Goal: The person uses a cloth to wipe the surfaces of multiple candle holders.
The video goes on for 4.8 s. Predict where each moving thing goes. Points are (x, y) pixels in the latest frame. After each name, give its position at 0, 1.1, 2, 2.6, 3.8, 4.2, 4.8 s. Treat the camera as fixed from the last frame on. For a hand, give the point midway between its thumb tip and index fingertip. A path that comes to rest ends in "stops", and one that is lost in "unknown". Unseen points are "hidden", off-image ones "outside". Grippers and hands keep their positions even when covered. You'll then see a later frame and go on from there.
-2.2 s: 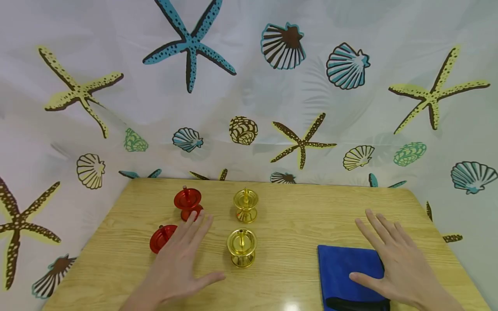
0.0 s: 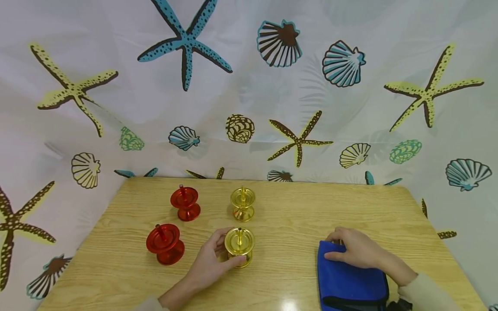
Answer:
gold candle holder: (239, 245) (244, 241) (257, 238) (263, 239) (259, 244) (262, 243) (263, 242)
blue cloth with black trim: (352, 276) (334, 257) (307, 244) (303, 250) (292, 241) (296, 258) (299, 259)
left hand: (229, 233) (236, 229) (248, 228) (255, 231) stops
right hand: (303, 241) (309, 222) (285, 213) (269, 217) (256, 240) (256, 231) (268, 234)

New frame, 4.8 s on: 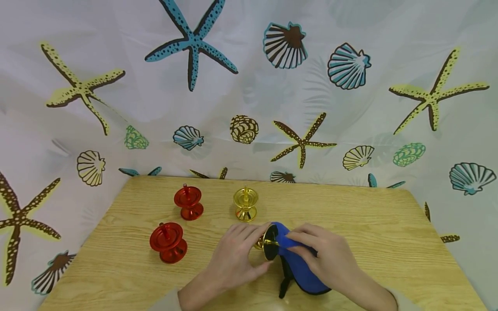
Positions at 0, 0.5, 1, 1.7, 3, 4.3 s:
right hand: (271, 234) (269, 232) (258, 235) (261, 241) (260, 237) (264, 231)

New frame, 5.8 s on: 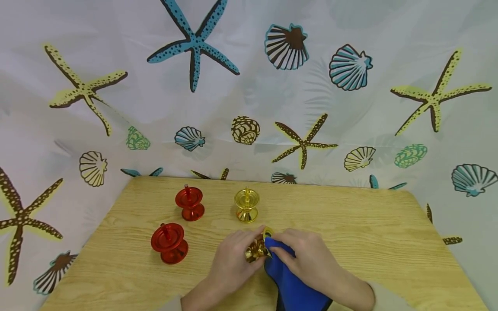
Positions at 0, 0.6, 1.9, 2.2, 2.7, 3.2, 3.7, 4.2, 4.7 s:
gold candle holder: (258, 247) (260, 244) (261, 247) (259, 246) (261, 246) (261, 248) (256, 243) (256, 237) (261, 239)
blue cloth with black trim: (296, 280) (298, 270) (296, 277) (295, 278) (300, 273) (301, 267) (296, 261) (296, 263) (294, 266)
left hand: (251, 233) (250, 231) (252, 233) (250, 234) (251, 235) (250, 235) (247, 228) (245, 220) (249, 222)
right hand: (255, 236) (263, 235) (259, 233) (256, 234) (269, 235) (272, 229) (274, 228) (277, 233) (269, 233)

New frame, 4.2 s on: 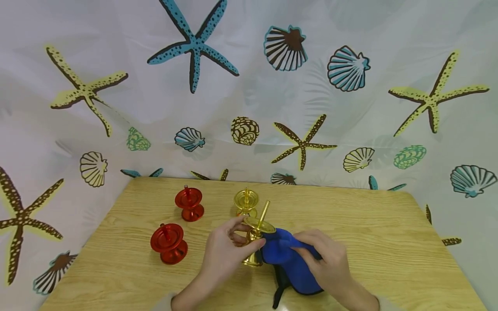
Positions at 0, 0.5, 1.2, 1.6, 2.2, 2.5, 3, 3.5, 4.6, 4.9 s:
gold candle holder: (255, 238) (260, 239) (264, 239) (262, 238) (259, 240) (259, 240) (263, 238) stops
blue cloth with black trim: (295, 263) (293, 266) (294, 266) (294, 266) (291, 272) (290, 270) (294, 267) (291, 273) stops
left hand: (244, 220) (248, 222) (251, 223) stops
right hand: (276, 233) (268, 233) (270, 231) (267, 230) (256, 231) (259, 231) (267, 231) (261, 233) (265, 236) (269, 237)

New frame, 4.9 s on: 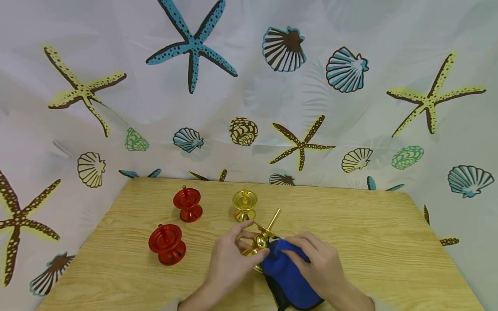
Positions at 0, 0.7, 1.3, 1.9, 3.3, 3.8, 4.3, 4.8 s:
gold candle holder: (261, 241) (258, 240) (261, 244) (273, 250) (263, 252) (262, 251) (263, 253) (276, 258)
blue cloth with black trim: (292, 275) (300, 270) (307, 254) (305, 241) (295, 235) (293, 233) (286, 237) (304, 252)
left hand: (248, 227) (246, 227) (247, 238) (258, 241) (253, 243) (253, 244) (253, 244) (257, 250)
right hand: (267, 238) (283, 230) (286, 215) (278, 209) (262, 248) (260, 248) (257, 236) (260, 229)

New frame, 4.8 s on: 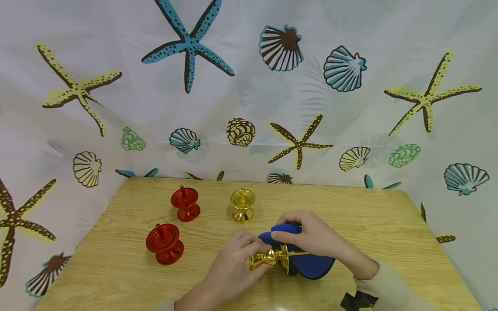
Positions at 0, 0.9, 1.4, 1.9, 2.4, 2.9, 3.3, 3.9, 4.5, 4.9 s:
gold candle holder: (274, 257) (261, 256) (263, 256) (267, 255) (260, 233) (259, 229) (260, 229) (264, 232) (266, 239) (264, 238)
blue cloth with black trim: (302, 251) (287, 239) (281, 240) (299, 252) (298, 254) (286, 262) (284, 260) (287, 259) (291, 257) (291, 255)
left hand: (255, 249) (250, 247) (251, 247) (251, 247) (247, 228) (248, 222) (246, 216) (248, 215) (252, 220) (249, 221)
right hand: (258, 228) (258, 255) (260, 243) (274, 220) (281, 217) (272, 222) (271, 218) (271, 217) (267, 222) (265, 229)

